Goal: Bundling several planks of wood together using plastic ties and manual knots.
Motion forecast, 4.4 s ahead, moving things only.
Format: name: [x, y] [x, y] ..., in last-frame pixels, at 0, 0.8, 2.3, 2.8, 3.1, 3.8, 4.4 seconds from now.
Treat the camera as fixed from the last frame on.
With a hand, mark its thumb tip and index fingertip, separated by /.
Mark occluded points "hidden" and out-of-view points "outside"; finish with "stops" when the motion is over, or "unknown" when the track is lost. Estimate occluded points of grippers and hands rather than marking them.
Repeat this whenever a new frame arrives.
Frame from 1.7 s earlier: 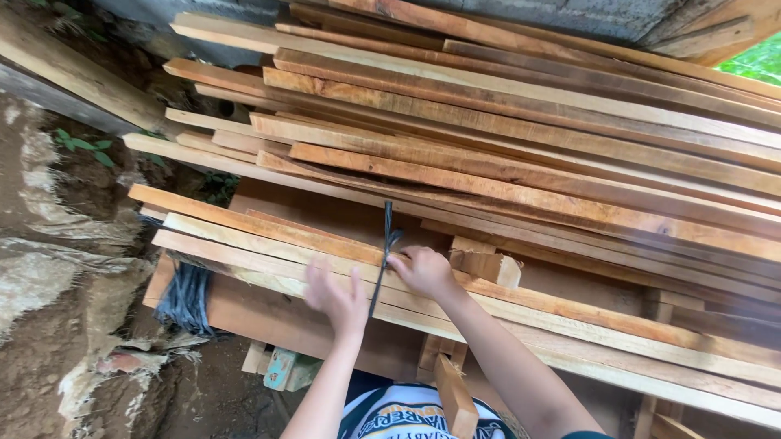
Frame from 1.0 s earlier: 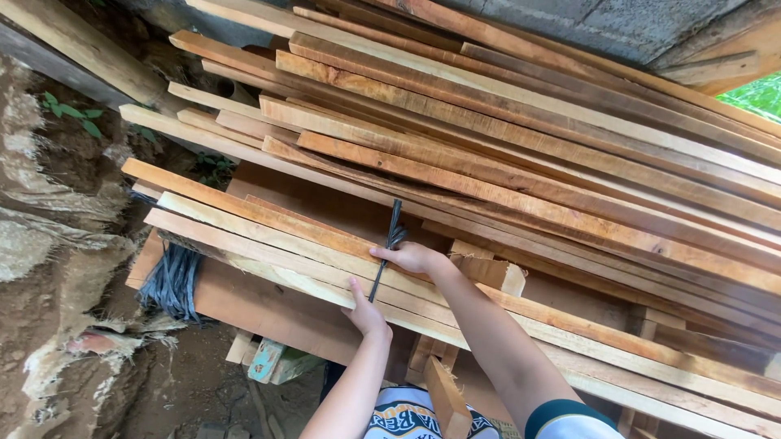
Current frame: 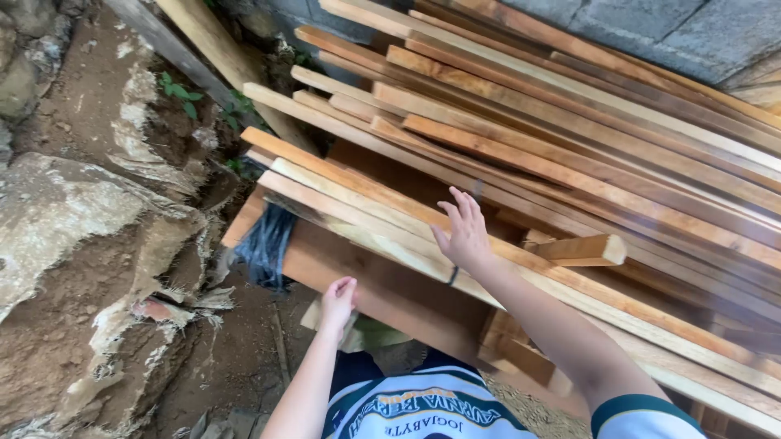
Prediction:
black plastic tie strip: hidden hidden hidden [272, 235] [261, 233] [241, 237] [309, 218]
left hand: [354, 281]/[349, 280] [265, 253]/[265, 248] [274, 256]/[276, 253] [260, 253]/[265, 248] [248, 249]/[254, 243] [281, 249]/[286, 248] [285, 254]/[282, 250]
right hand: [432, 227]/[440, 204] [287, 248]/[303, 247] [279, 247]/[286, 248] [294, 245]/[298, 243] [289, 236]/[295, 239] [213, 257]/[217, 257] [313, 231]/[301, 219]

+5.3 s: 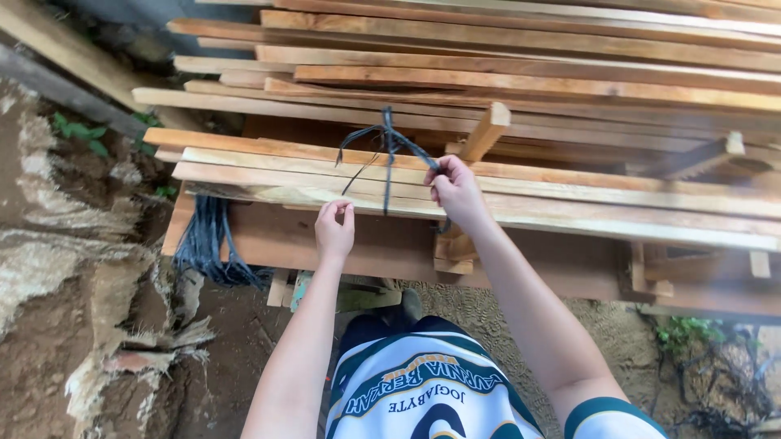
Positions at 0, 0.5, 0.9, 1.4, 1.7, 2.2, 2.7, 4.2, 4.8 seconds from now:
black plastic tie strip: [434, 168] [583, 209] [636, 198] [597, 239] [586, 232] [606, 221] [605, 221] [587, 176] [574, 174]
left hand: [352, 207]/[351, 206] [467, 193]/[466, 189] [577, 180]/[566, 169] [550, 233]/[550, 181] [552, 236]/[552, 183] [589, 200]/[560, 181] [603, 195]/[570, 188] [569, 245]/[580, 203] [569, 241]/[584, 200]
right hand: [439, 180]/[429, 171] [575, 212]/[573, 207] [634, 201]/[627, 199] [591, 236]/[585, 249] [578, 230]/[574, 250] [612, 199]/[583, 228] [604, 206]/[581, 227] [589, 168]/[588, 182] [580, 176]/[578, 193]

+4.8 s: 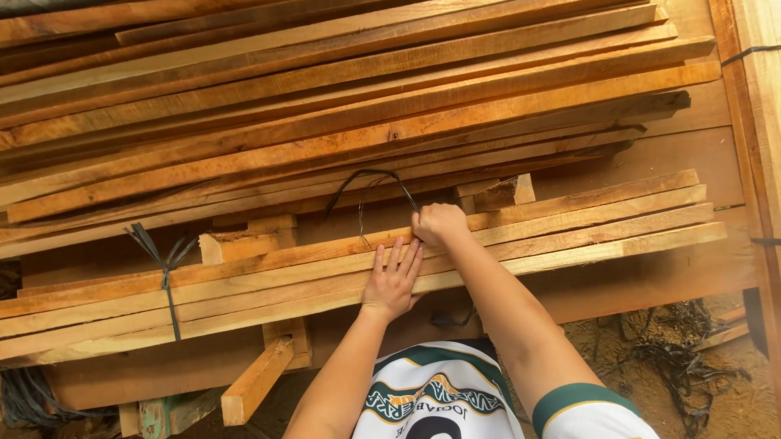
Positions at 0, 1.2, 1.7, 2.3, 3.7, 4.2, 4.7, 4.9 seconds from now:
black plastic tie strip: [415, 210] [486, 274] [497, 256] [499, 257] [422, 291] [433, 335] [450, 353] [438, 342]
left hand: [422, 292]/[421, 249] [430, 283]/[415, 240] [440, 238]/[415, 230] [445, 240]/[417, 229] [362, 270]/[376, 287] [401, 341]/[392, 372] [399, 335]/[395, 360] [389, 296]/[394, 302]
right hand: [415, 217]/[429, 226] [479, 278]/[450, 298] [452, 254]/[436, 270] [469, 250]/[456, 263] [475, 302]/[461, 292] [453, 276]/[444, 290] [422, 308]/[428, 303] [427, 303]/[426, 297]

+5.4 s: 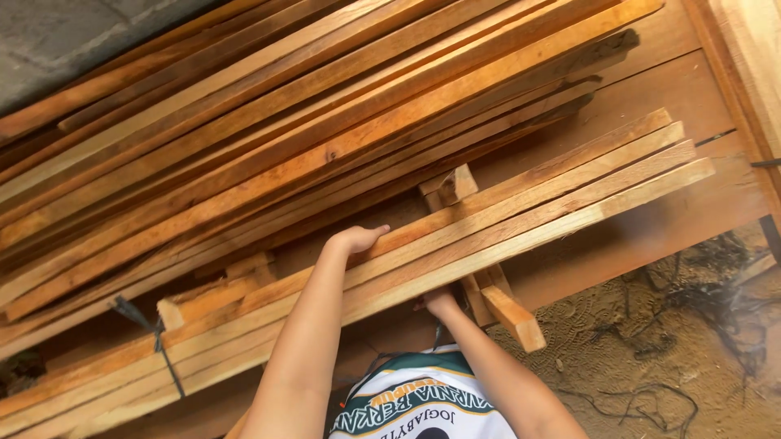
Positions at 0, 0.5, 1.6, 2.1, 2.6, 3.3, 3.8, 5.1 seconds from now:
black plastic tie strip: [437, 332] [422, 317] [405, 241] [409, 232] [423, 258] [416, 257] [424, 256] [422, 254]
left hand: [388, 229]/[368, 242] [393, 219]/[386, 222] [390, 254]/[395, 237] [404, 232]/[405, 220] [394, 239]/[415, 253] [398, 223]/[413, 238] [404, 246]/[419, 257] [395, 229]/[412, 230]
right hand: [429, 281]/[421, 284] [425, 289]/[421, 294] [410, 238]/[406, 234] [408, 248]/[407, 247] [418, 219]/[416, 214] [425, 275]/[426, 273] [406, 197]/[399, 201] [420, 278]/[424, 280]

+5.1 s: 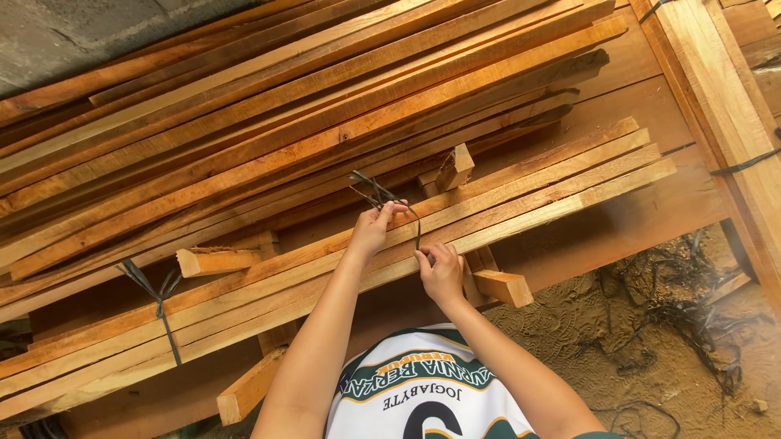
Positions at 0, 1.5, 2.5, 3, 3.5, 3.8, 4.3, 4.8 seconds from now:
left hand: [392, 203]/[409, 206] [395, 215]/[410, 218] [401, 220]/[412, 225] [395, 223]/[409, 229] [389, 190]/[397, 185] [383, 185]/[397, 195] [395, 199]/[407, 210] [384, 191]/[398, 194]
right hand: [415, 254]/[419, 255] [414, 251]/[414, 251] [395, 170]/[391, 168] [408, 251]/[401, 250] [422, 225]/[411, 225] [406, 175]/[397, 179] [402, 164]/[406, 168] [412, 230]/[402, 233]

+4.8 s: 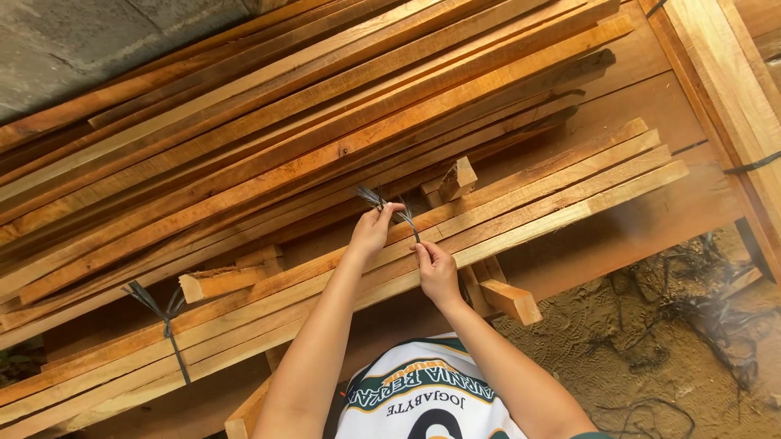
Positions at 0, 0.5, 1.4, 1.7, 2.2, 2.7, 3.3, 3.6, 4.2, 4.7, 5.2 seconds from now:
black plastic tie strip: [416, 237] [426, 253] [412, 242] [408, 234] [423, 219] [412, 229] [409, 238] [402, 223] [405, 209] stops
left hand: [389, 206]/[404, 208] [376, 206]/[380, 198] [401, 213]/[410, 229] [398, 208]/[411, 219] [394, 212]/[406, 218] [399, 214]/[402, 223] [391, 212]/[407, 223] [396, 211]/[413, 217] [405, 211]/[415, 204] [354, 197]/[352, 192] [404, 213]/[402, 218]
right hand: [418, 246]/[408, 250] [417, 196]/[406, 198] [430, 203]/[427, 202] [412, 247]/[410, 248] [423, 222]/[414, 224] [388, 169]/[383, 173] [418, 189]/[416, 185] [399, 236]/[400, 234] [404, 227]/[406, 234] stops

